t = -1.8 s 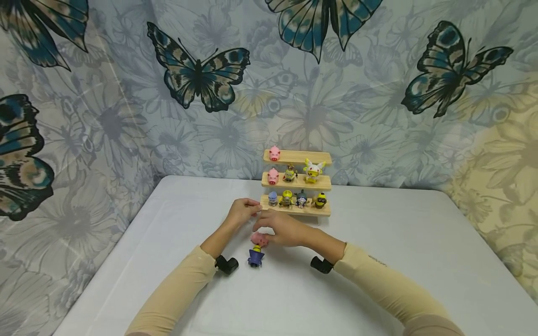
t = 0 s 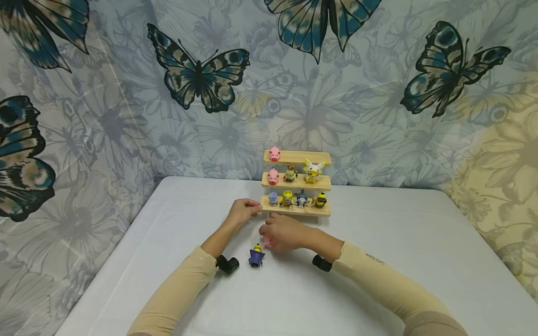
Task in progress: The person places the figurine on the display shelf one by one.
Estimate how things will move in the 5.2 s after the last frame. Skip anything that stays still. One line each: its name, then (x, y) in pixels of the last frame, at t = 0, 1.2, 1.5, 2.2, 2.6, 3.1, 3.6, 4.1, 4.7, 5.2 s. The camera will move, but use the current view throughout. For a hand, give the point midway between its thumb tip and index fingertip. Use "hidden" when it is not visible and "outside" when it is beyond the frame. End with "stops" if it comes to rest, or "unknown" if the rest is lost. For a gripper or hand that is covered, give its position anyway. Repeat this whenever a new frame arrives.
pink pig figurine: (267, 242) (277, 215) (278, 211) (284, 187) (288, 168) (291, 153) stops
right hand: (273, 242) (281, 218) (282, 213) (287, 189) (292, 170) (295, 155) (295, 151) (295, 153) (285, 167) (272, 220)

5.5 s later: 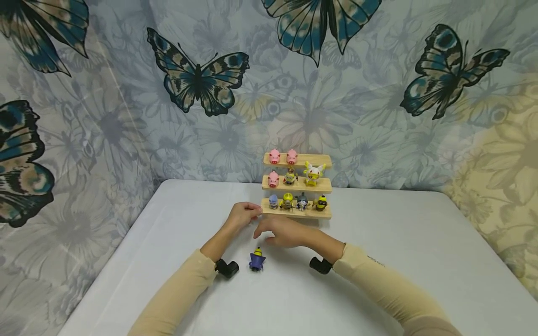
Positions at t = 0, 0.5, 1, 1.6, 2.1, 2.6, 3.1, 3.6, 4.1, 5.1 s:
purple and yellow figurine: (257, 259) (256, 260) (257, 261) (257, 261) (258, 258) (257, 256) (257, 255) (262, 243) (269, 235) (283, 195)
right hand: (267, 241) (265, 256) (264, 259) (266, 260) (265, 259) (264, 259) (264, 255) (268, 242) (274, 235) (288, 194)

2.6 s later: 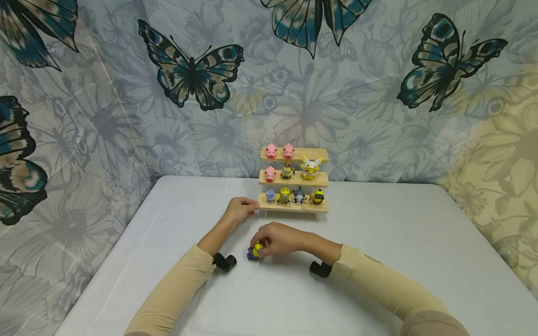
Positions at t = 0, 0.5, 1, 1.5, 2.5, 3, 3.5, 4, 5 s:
purple and yellow figurine: (255, 251) (255, 250) (259, 238) (266, 230) (279, 190) (290, 164) (304, 146) stops
right hand: (262, 254) (261, 250) (265, 237) (271, 230) (284, 189) (297, 162) (312, 142) stops

